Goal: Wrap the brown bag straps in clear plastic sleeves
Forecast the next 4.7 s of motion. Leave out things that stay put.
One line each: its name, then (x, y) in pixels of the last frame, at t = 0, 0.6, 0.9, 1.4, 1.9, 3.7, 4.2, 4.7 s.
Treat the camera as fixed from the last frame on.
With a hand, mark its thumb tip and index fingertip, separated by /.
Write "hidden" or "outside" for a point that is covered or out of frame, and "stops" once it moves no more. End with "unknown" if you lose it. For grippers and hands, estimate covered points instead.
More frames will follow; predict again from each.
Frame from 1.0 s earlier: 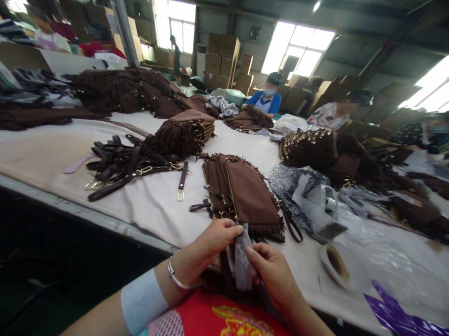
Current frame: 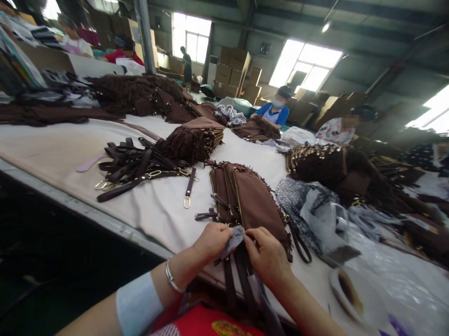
clear plastic sleeve: (235, 240) (238, 239) (236, 233) (237, 233) (240, 234) (255, 259) stops
left hand: (236, 229)/(236, 241) (239, 231)/(238, 239) (242, 232)/(239, 238) (241, 226)/(235, 239) (242, 223)/(238, 239) (245, 228)/(242, 241) (250, 230)/(241, 241) (249, 231)/(240, 242)
right hand: (248, 236)/(244, 237) (244, 231)/(241, 235) (243, 226)/(242, 231) (246, 226)/(242, 227) (245, 230)/(245, 235) (354, 228)/(354, 223) (355, 229)/(354, 237) (354, 255)/(356, 263)

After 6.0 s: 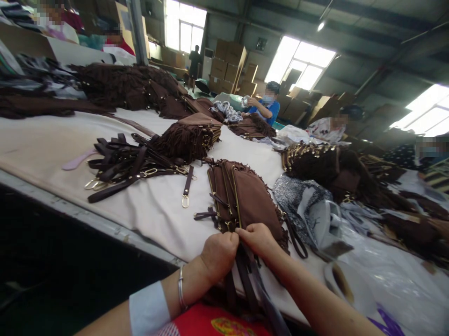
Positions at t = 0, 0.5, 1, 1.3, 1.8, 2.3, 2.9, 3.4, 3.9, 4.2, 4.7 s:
clear plastic sleeve: (253, 271) (256, 272) (246, 252) (244, 250) (252, 265) (251, 263) (246, 256) (245, 254) (244, 255) (239, 241) (238, 241)
left hand: (231, 245)/(236, 244) (240, 235)/(238, 248) (244, 238)/(240, 246) (241, 239)/(238, 247) (229, 245)/(232, 247) (231, 243)/(233, 243) (231, 244)/(233, 247) (233, 236)/(231, 246) (235, 237)/(232, 240) (233, 235)/(235, 240) (228, 231)/(229, 242)
right hand: (238, 229)/(250, 242) (244, 240)/(243, 237) (245, 241)/(247, 237) (243, 241)/(244, 237) (251, 230)/(243, 227) (228, 228)/(233, 230) (238, 238)/(234, 255) (241, 237)/(239, 246) (239, 236)/(238, 247) (238, 239)/(238, 255) (237, 240)/(236, 255)

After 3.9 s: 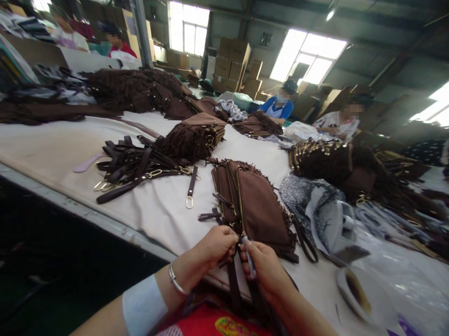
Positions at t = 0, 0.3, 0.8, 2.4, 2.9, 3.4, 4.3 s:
brown fringed bag with strap: (262, 208) (262, 208) (262, 208) (271, 219) (277, 113) (260, 129) (260, 129)
clear plastic sleeve: (249, 259) (244, 243) (242, 243) hidden (299, 136) hidden hidden
left hand: (240, 239)/(237, 242) (237, 237)/(239, 243) (232, 232)/(234, 244) (312, 247)/(312, 249) (312, 123)/(299, 122) (244, 211)/(241, 217) (233, 231)/(231, 236)

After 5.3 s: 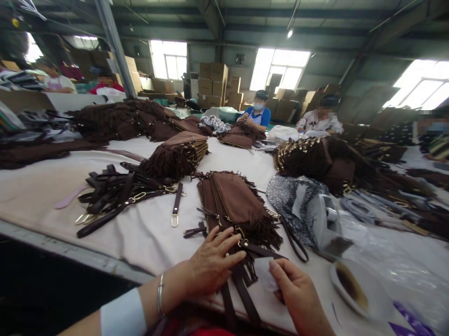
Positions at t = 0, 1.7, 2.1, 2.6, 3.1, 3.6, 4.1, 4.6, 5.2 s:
clear plastic sleeve: (265, 273) (271, 267) (280, 267) (268, 270) (261, 272) (263, 279) (266, 288) (257, 276) (260, 278)
dark brown strap with gold clasp: (254, 251) (252, 248) (249, 247) (241, 259) (241, 255) (241, 247) (250, 242) (249, 242) (255, 247)
left hand: (232, 270)/(246, 255) (255, 214)/(253, 219) (256, 212)/(257, 218) (255, 244)/(252, 250) (256, 252)/(250, 258) (249, 241)/(249, 247) (254, 245)/(255, 248) (256, 253)/(252, 257) (249, 214)/(252, 217)
right hand: (269, 263)/(268, 277) (279, 258)/(277, 270) (292, 260)/(286, 270) (273, 266)/(269, 275) (262, 252)/(263, 264) (264, 268)/(271, 282) (266, 269)/(271, 281) (256, 257)/(253, 260) (260, 252)/(259, 262)

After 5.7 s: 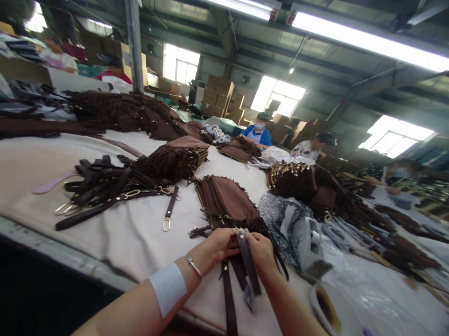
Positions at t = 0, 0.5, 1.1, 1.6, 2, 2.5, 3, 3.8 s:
clear plastic sleeve: (247, 271) (245, 262) (252, 272) (252, 261) (250, 255) (245, 250) (246, 270) hidden
dark brown strap with gold clasp: (248, 261) (246, 264) (252, 275) (255, 270) (256, 270) (253, 272) (248, 276) hidden
left hand: (239, 233)/(242, 235) (247, 238)/(244, 245) (247, 246)/(244, 253) (242, 225)/(243, 230) (241, 228)/(243, 230) (240, 232)/(245, 241) (241, 228)/(246, 233) unknown
right hand: (245, 234)/(242, 240) (241, 226)/(240, 233) (248, 269)/(246, 282) (250, 275)/(252, 289) (249, 261)/(250, 274) (243, 248)/(243, 259) (241, 261)/(242, 271) (243, 263)/(239, 270)

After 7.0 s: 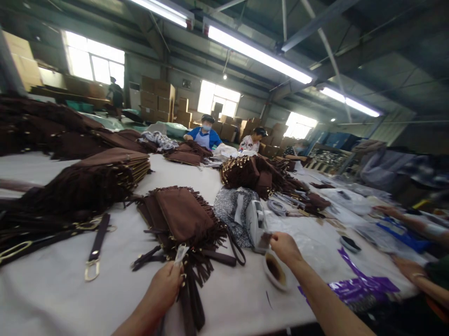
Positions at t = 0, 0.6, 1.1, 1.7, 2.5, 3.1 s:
clear plastic sleeve: (180, 256) (176, 266) (175, 265) (177, 268) outside outside
dark brown strap with gold clasp: (177, 267) (176, 280) (175, 280) (175, 283) (165, 313) (175, 329)
left hand: (185, 259)/(183, 274) (178, 274)/(183, 279) (177, 277)/(182, 280) (174, 277)/(176, 283) (177, 277)/(179, 285) (182, 278)/(189, 288)
right hand: (275, 243)/(273, 248) (177, 269)/(182, 278) (177, 269)/(182, 273) (183, 274)/(181, 284) stops

